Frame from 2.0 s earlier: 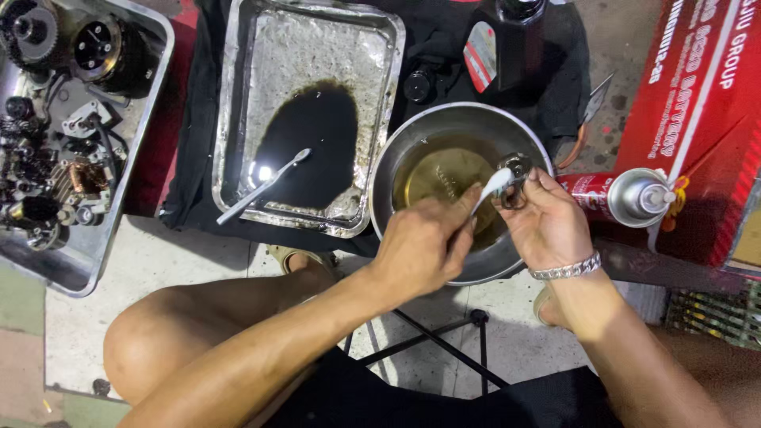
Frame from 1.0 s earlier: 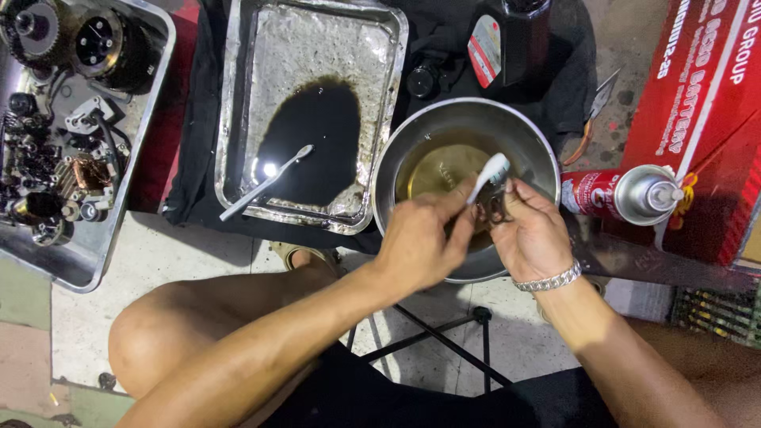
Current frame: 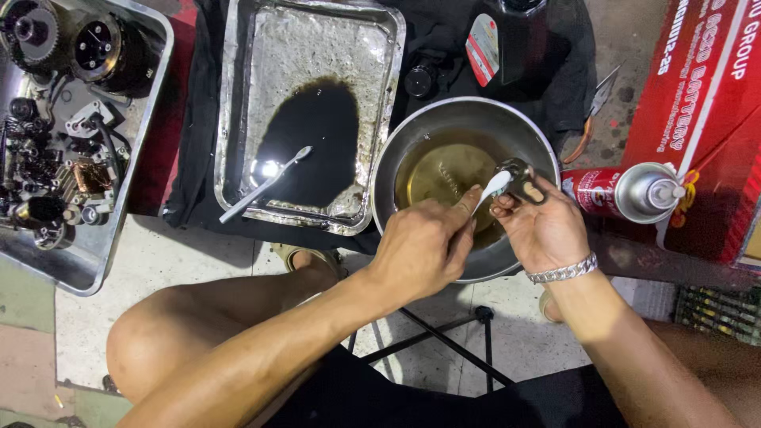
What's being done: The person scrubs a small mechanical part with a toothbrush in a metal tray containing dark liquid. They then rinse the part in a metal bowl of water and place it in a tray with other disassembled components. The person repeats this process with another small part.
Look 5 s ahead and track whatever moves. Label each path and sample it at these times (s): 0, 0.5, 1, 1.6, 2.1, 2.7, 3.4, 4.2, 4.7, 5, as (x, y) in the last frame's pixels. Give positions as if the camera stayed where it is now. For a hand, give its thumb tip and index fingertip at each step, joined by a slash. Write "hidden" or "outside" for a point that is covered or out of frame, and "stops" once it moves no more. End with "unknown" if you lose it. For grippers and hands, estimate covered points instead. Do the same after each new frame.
green and white toothbrush: (480, 200) (479, 195) (424, 231) (446, 185) (462, 180) (479, 193) (484, 203) (482, 198) (482, 208) (459, 185)
small metal part with coil spring: (520, 181) (515, 188) (507, 184) (496, 174) (482, 183) (482, 169) (492, 167) (491, 168) (498, 172) (500, 177)
left hand: (467, 230)/(476, 188) (466, 223)/(475, 180) (455, 209)/(471, 208) (441, 202)/(448, 177) (453, 210)/(457, 166) (466, 228)/(475, 185) (453, 232)/(471, 189) (449, 229)/(475, 178) (443, 236)/(475, 193) (439, 210)/(459, 171)
right hand: (524, 178)/(515, 172) (522, 181)/(511, 173) (507, 197)/(507, 172) (504, 188)/(493, 167) (494, 193)/(487, 174) (497, 187)/(484, 173) (523, 177)/(495, 165) (516, 170)/(501, 168) stops

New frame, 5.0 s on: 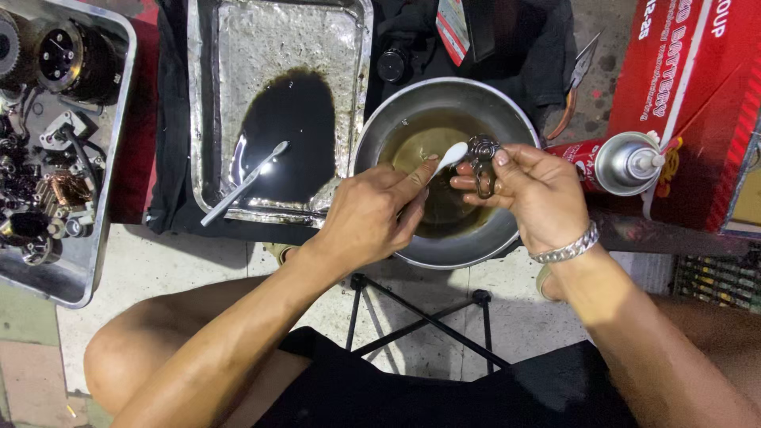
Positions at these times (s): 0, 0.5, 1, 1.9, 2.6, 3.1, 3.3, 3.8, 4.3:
green and white toothbrush: (438, 171) (440, 175) (450, 191) (445, 179) (441, 174) (439, 172) (444, 183) (436, 175) (438, 176)
small metal part with coil spring: (482, 159) (457, 179) (481, 151) (476, 173) (462, 194) (458, 193) (485, 166) (473, 165) (476, 159)
left hand: (419, 199)/(436, 157) (424, 200)/(443, 157) (430, 219)/(447, 178) (428, 213)/(439, 169) (425, 204)/(435, 163) (426, 202)/(436, 160) (429, 214)/(439, 173) (425, 203)/(432, 164) (425, 208)/(432, 164)
right hand: (500, 153)/(478, 154) (465, 182)/(451, 181) (501, 150)/(484, 153) (493, 150)/(466, 168) (471, 165)/(456, 195) (471, 169)/(451, 192) (501, 142)/(474, 158) (484, 154)/(465, 166) (492, 162)/(482, 149)

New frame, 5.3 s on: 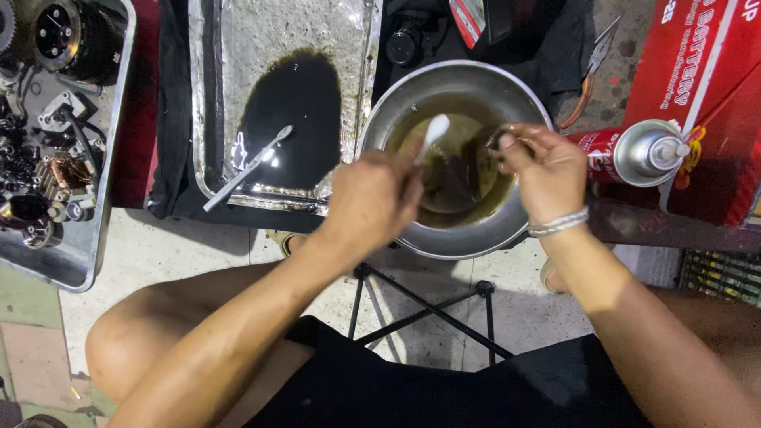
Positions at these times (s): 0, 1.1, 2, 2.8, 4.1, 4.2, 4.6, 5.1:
green and white toothbrush: (424, 146) (406, 127) (381, 110) (427, 138) (442, 142) (442, 141) (419, 126) (417, 123)
small metal part with coil spring: (499, 141) (470, 111) (432, 131) (447, 145) (470, 111) (468, 107) (474, 103) (476, 106)
left hand: (412, 178)/(419, 131) (397, 160)/(402, 117) (377, 135)/(378, 109) (408, 163)/(423, 133) (430, 169)/(437, 145) (432, 167)/(440, 154) (413, 151)/(420, 112) (412, 147)/(418, 105)
right hand: (504, 137)/(503, 129) (474, 122)/(486, 109) (444, 144)/(445, 125) (455, 150)/(453, 128) (485, 131)/(486, 107) (484, 134)/(484, 105) (478, 140)/(493, 86) (496, 115)/(498, 100)

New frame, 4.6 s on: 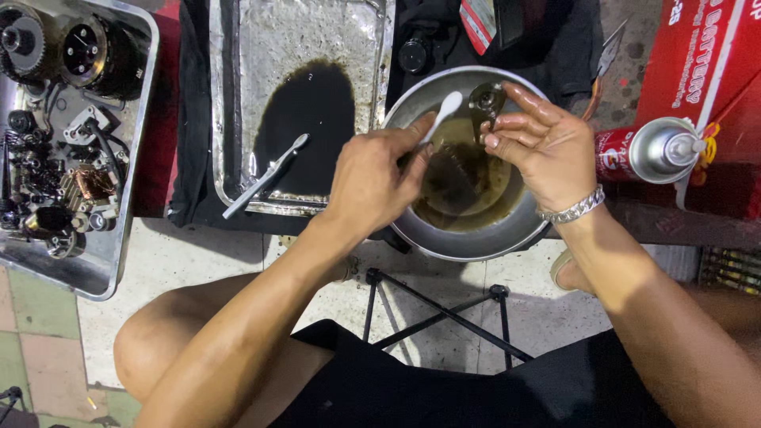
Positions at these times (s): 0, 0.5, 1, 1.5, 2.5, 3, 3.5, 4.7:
green and white toothbrush: (432, 130) (429, 126) (430, 128) (566, 92) (711, 174) (363, 198) (286, 221) hidden
small metal part with coil spring: (485, 106) (488, 108) (472, 134) (474, 150) outside hidden hidden hidden
left hand: (425, 154)/(432, 115) (424, 150)/(430, 109) (427, 152)/(433, 115) (432, 141)/(434, 104) (441, 155)/(437, 117) (425, 155)/(426, 126) (357, 162)/(348, 157) (190, 176)/(191, 167)
right hand: (489, 142)/(504, 88) (508, 117)/(510, 101) (501, 121)/(494, 121) (501, 172)/(487, 149) outside (512, 172)/(510, 159) (420, 191)/(419, 178) (252, 191)/(257, 171)

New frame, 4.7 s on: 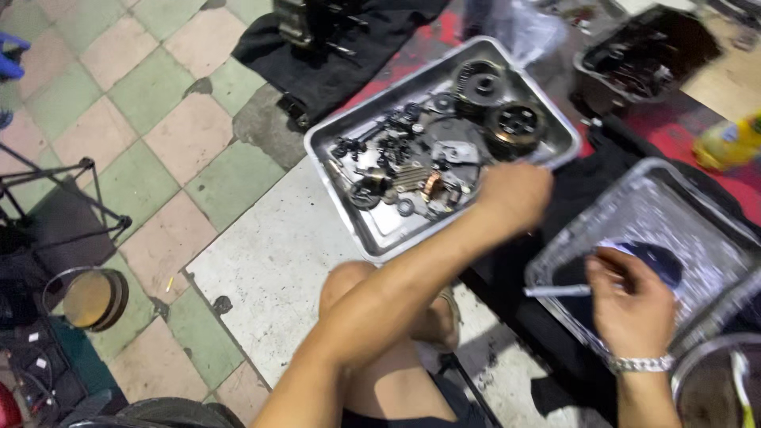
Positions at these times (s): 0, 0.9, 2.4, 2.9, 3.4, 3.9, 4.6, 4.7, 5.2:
pale gray toothbrush: (568, 290) (568, 290) (568, 290) (568, 290) (568, 290) (568, 290) (568, 290) (592, 302) (575, 299)
black metal lever arm: hidden (377, 127) (717, 343) (720, 383) (749, 376) (719, 363) (616, 257) (617, 258) (610, 261)
left hand: (531, 205)/(530, 198) (376, 145)/(374, 138) (665, 319)/(680, 308) (675, 355)/(692, 345) (689, 361)/(707, 348) (680, 364)/(677, 351) (596, 257)/(593, 244) (596, 255)/(588, 241) (589, 255)/(575, 229)
right hand: (592, 263)/(600, 252) (422, 162)/(420, 167) (737, 395)/(746, 378) outside/(737, 415) outside outside/(755, 384) (595, 315)/(599, 294) (579, 293)/(580, 282) (577, 291)/(589, 308)

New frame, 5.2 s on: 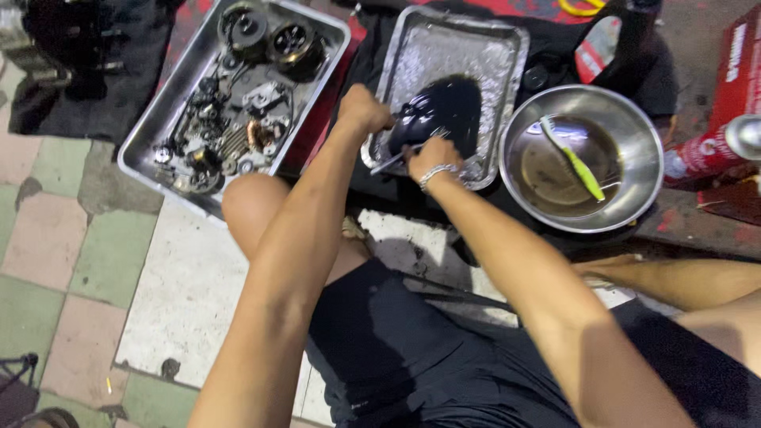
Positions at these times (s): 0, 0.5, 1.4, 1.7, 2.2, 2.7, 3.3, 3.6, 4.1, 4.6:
pale gray toothbrush: (402, 155) (434, 165) (441, 161) (434, 161) (421, 161) (422, 166) (420, 165) (422, 165) (419, 167) (426, 163)
black metal lever arm: (407, 113) (403, 147) (411, 150) (409, 150) (416, 149) (417, 149) (416, 150) (417, 153) (415, 150) (409, 155)
left hand: (390, 119)/(370, 110) (391, 154)/(386, 149) (400, 159)/(395, 155) (405, 158)/(398, 152) (407, 158)/(401, 149) (407, 159)/(400, 150) (404, 159)/(399, 150) stops
right hand: (404, 150)/(425, 156) (427, 170)/(442, 179) (450, 179)/(447, 163) (439, 181)/(437, 164) (430, 180)/(428, 160) (432, 186)/(430, 167) (428, 188)/(424, 169) (429, 185)/(425, 166) (427, 188)/(425, 169) (431, 188)/(432, 171)

